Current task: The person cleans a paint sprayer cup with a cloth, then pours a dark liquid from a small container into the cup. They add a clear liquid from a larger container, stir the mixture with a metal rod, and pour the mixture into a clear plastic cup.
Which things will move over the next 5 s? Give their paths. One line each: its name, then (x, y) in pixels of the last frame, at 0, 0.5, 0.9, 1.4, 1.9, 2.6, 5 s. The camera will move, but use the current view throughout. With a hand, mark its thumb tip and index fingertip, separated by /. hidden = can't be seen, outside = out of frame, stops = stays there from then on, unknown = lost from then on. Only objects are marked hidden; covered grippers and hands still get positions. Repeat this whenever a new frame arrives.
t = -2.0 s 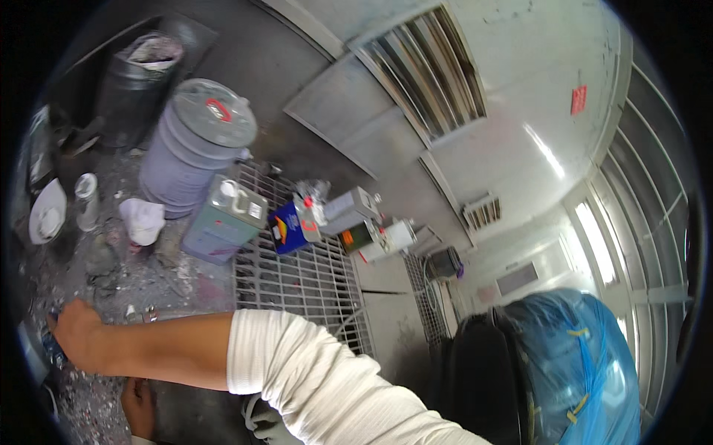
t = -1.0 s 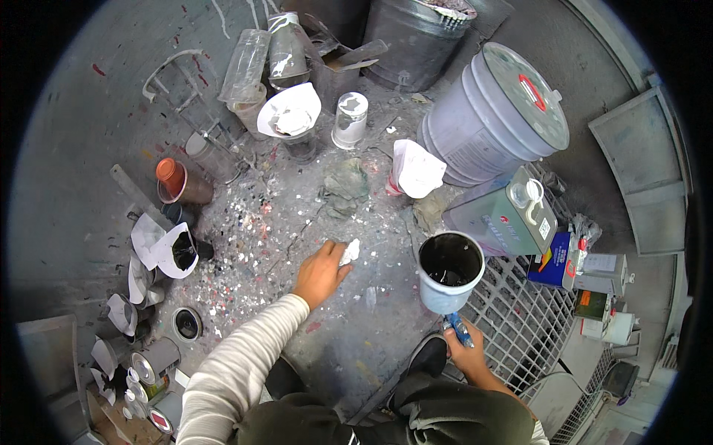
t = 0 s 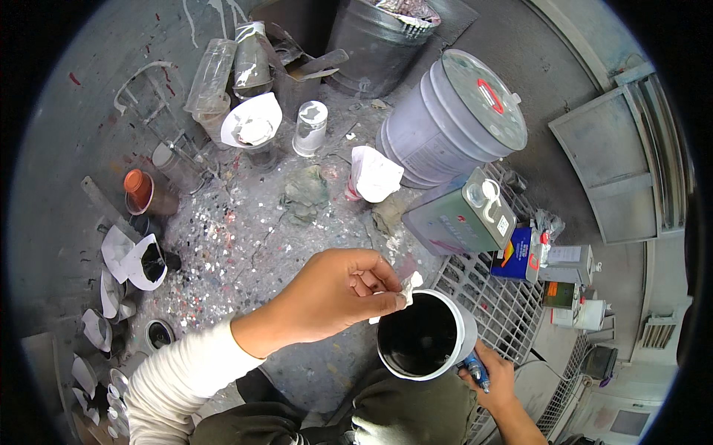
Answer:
blue spray gun with paint cup: (451, 345) (457, 339) (441, 297) (420, 287) (418, 256) (451, 269) (441, 347)
small crumpled white cloth: (405, 289) (368, 339) (334, 338) (270, 258) stops
green rectangular metal can: (461, 218) (461, 218) (461, 218) (461, 218) (466, 217) (540, 310) (546, 291)
large lavender drum with red handle: (451, 120) (451, 120) (451, 120) (451, 120) (451, 120) (451, 120) (487, 228)
gray air hose: hidden hidden hidden hidden (427, 336) (430, 359) (529, 374)
left hand: (403, 299)/(398, 297) (386, 334)/(366, 336) (352, 331)/(338, 327) (437, 328)/(426, 240) (424, 311)/(402, 214) (441, 308)/(445, 234) (510, 243)/(522, 236)
right hand: (457, 374)/(474, 333) (458, 361)/(477, 322) (420, 324)/(422, 317) (410, 339)/(405, 300) (485, 249)/(504, 194) (549, 314)/(574, 306) (437, 370)/(439, 367)

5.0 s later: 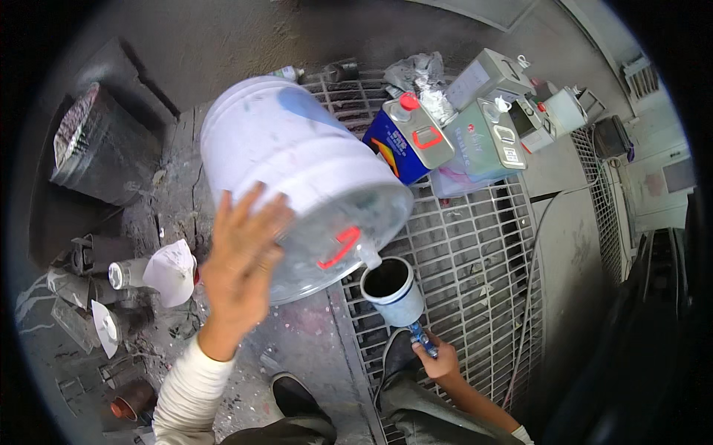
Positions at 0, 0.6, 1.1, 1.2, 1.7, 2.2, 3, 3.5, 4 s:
blue spray gun with paint cup: (403, 311) (405, 271) (403, 303) (407, 292) (404, 260) (354, 308) (344, 258) (328, 307) (296, 358)
large lavender drum with red handle: (303, 187) (265, 171) (295, 171) (293, 170) (213, 115) (184, 117) stops
round gray paint cup lid: outside outside outside outside outside outside outside outside (123, 361)
left hand: (271, 239)/(281, 206) (166, 172)/(166, 144) (297, 261)/(312, 241) (276, 236)/(285, 210) (118, 118)/(121, 109) (104, 128)/(104, 130) (251, 442)/(240, 438) outside (117, 384)/(150, 317)
right hand: (413, 342)/(421, 328) (411, 306)/(425, 285) (415, 335)/(426, 320) (418, 327)/(430, 309) (399, 284)/(407, 259) (365, 317)/(364, 288) (356, 283)/(348, 275) (342, 318)/(332, 298) (320, 353)/(303, 329)

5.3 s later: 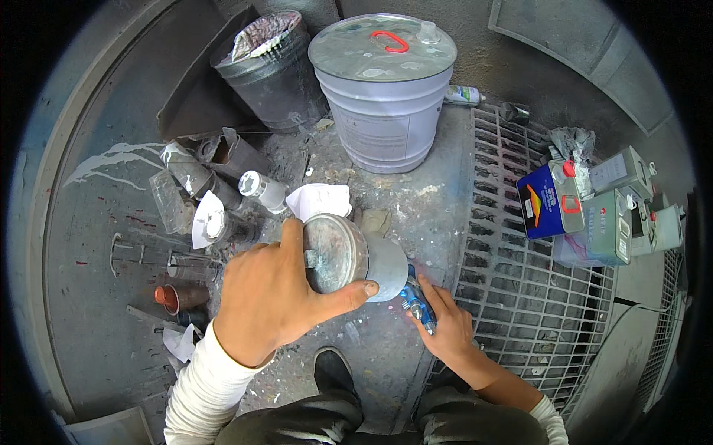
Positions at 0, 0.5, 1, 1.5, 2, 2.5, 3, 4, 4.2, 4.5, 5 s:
blue spray gun with paint cup: (385, 273) (386, 273) (393, 333) (528, 213) (532, 202) (517, 182) (375, 378) (355, 321) (352, 287) (430, 235) (449, 199)
round gray paint cup lid: (332, 256) (337, 258) (340, 288) (536, 163) (546, 150) (530, 122) (223, 390) (210, 325) (181, 285) (208, 269) (216, 278)
left hand: (360, 293)/(293, 244) (361, 309)/(304, 224) (358, 357)/(363, 231) (335, 273)/(338, 246) (343, 312)/(348, 296) (475, 295)/(493, 247) (271, 439)/(283, 322) (256, 375)/(211, 278) (148, 296)/(190, 235) (168, 274)/(206, 227) (181, 282)/(218, 244)
right hand: (412, 316)/(423, 276) (414, 320)/(424, 278) (421, 354)/(406, 326) (527, 277)/(521, 280) (516, 264)/(513, 267) (508, 241)/(504, 246) (388, 377)/(376, 348) (374, 351)/(371, 312) (387, 328)/(390, 289) (433, 290)/(441, 260) (456, 257)/(459, 251)

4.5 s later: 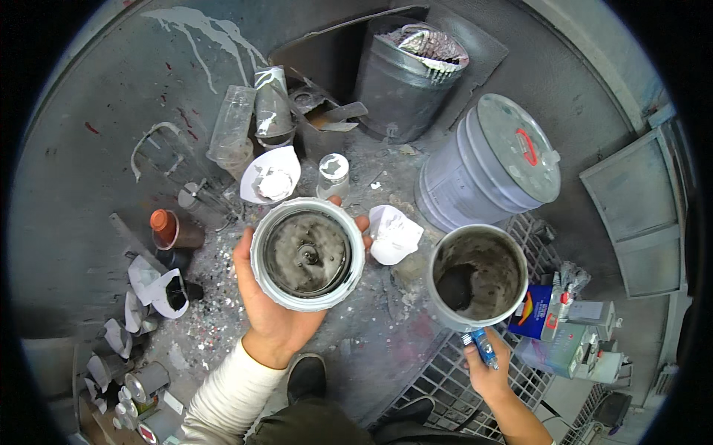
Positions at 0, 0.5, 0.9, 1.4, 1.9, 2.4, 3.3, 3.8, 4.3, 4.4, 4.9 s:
blue spray gun with paint cup: (475, 306) (504, 289) (580, 158) (529, 55) (497, 27) (504, 27) (615, 244) (613, 291) (604, 305) (602, 305) (587, 298)
round gray paint cup lid: (308, 254) (294, 261) (318, 274) (345, 281) (347, 280) (351, 285) (514, 158) (500, 146) (516, 152) stops
gray air hose: hidden hidden (552, 402) (593, 359) (585, 312) (587, 318) (471, 400) (470, 385) (445, 398) (447, 408) (458, 429)
left hand: (239, 228)/(318, 201) (233, 238)/(306, 222) (216, 247)/(318, 209) (282, 257)/(329, 244) (289, 258)/(330, 248) (301, 266)/(337, 257) (504, 129)/(498, 147) (500, 116)/(488, 127) (558, 310)/(560, 298) (557, 344)/(562, 333) (555, 353)/(555, 348)
right hand: (461, 347)/(471, 326) (493, 332)/(489, 327) (592, 209)/(583, 235) (558, 78)/(584, 105) (534, 37)/(551, 36) (540, 40)/(560, 39) (603, 263)/(587, 279) (599, 297)/(584, 311) (583, 317)/(569, 327) (579, 320)/(565, 328) (552, 331)/(549, 334)

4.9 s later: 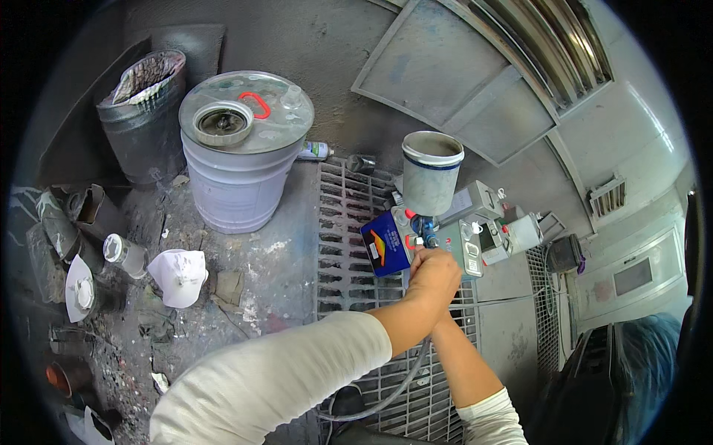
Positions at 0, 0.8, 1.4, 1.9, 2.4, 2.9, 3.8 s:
blue spray gun with paint cup: (428, 200) (471, 208) (478, 207) (477, 202) (468, 203) (302, 362) (267, 391)
small crumpled white cloth: (160, 383) (160, 383) (160, 383) (162, 380) (162, 380) (174, 338) (156, 368)
gray air hose: (379, 406) (359, 410) (386, 393) (378, 400) (350, 409) (373, 322) (330, 338)
left hand: (430, 275)/(425, 270) (293, 378)/(288, 369) (214, 408)/(207, 405) (166, 386)/(159, 385) (170, 388)/(162, 385) (174, 352)/(176, 325) (184, 396)/(170, 367)
right hand: (408, 258)/(409, 260) (455, 238)/(449, 249) (465, 231)/(459, 244) (461, 228)/(455, 242) (449, 236)/(440, 249) (331, 374)/(321, 345) (310, 399)/(291, 366)

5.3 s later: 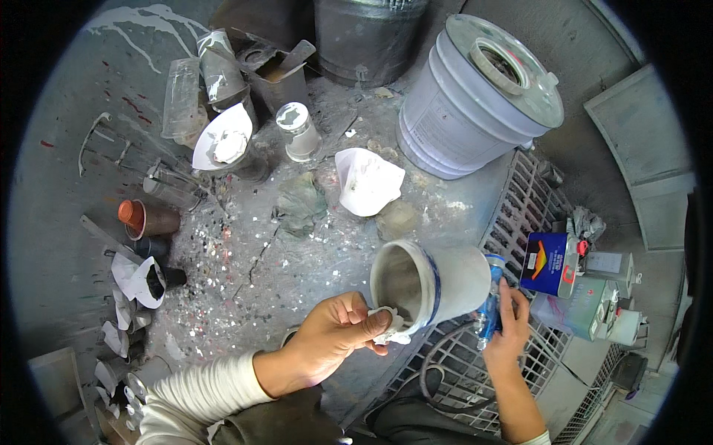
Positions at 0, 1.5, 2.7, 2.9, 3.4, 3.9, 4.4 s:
blue spray gun with paint cup: (459, 284) (485, 298) (466, 219) (505, 134) hidden (130, 103) (109, 151)
small crumpled white cloth: (390, 325) (468, 253) hidden hidden (278, 281) (326, 313) (286, 307)
gray air hose: (429, 373) (406, 369) (409, 364) (396, 422) (325, 280) (302, 318) hidden
left hand: (383, 327)/(364, 324) (443, 313)/(463, 276) unknown
right hand: (489, 313)/(502, 280) (459, 341)/(452, 339) (470, 289)/(460, 275) (511, 224)/(473, 219) unknown

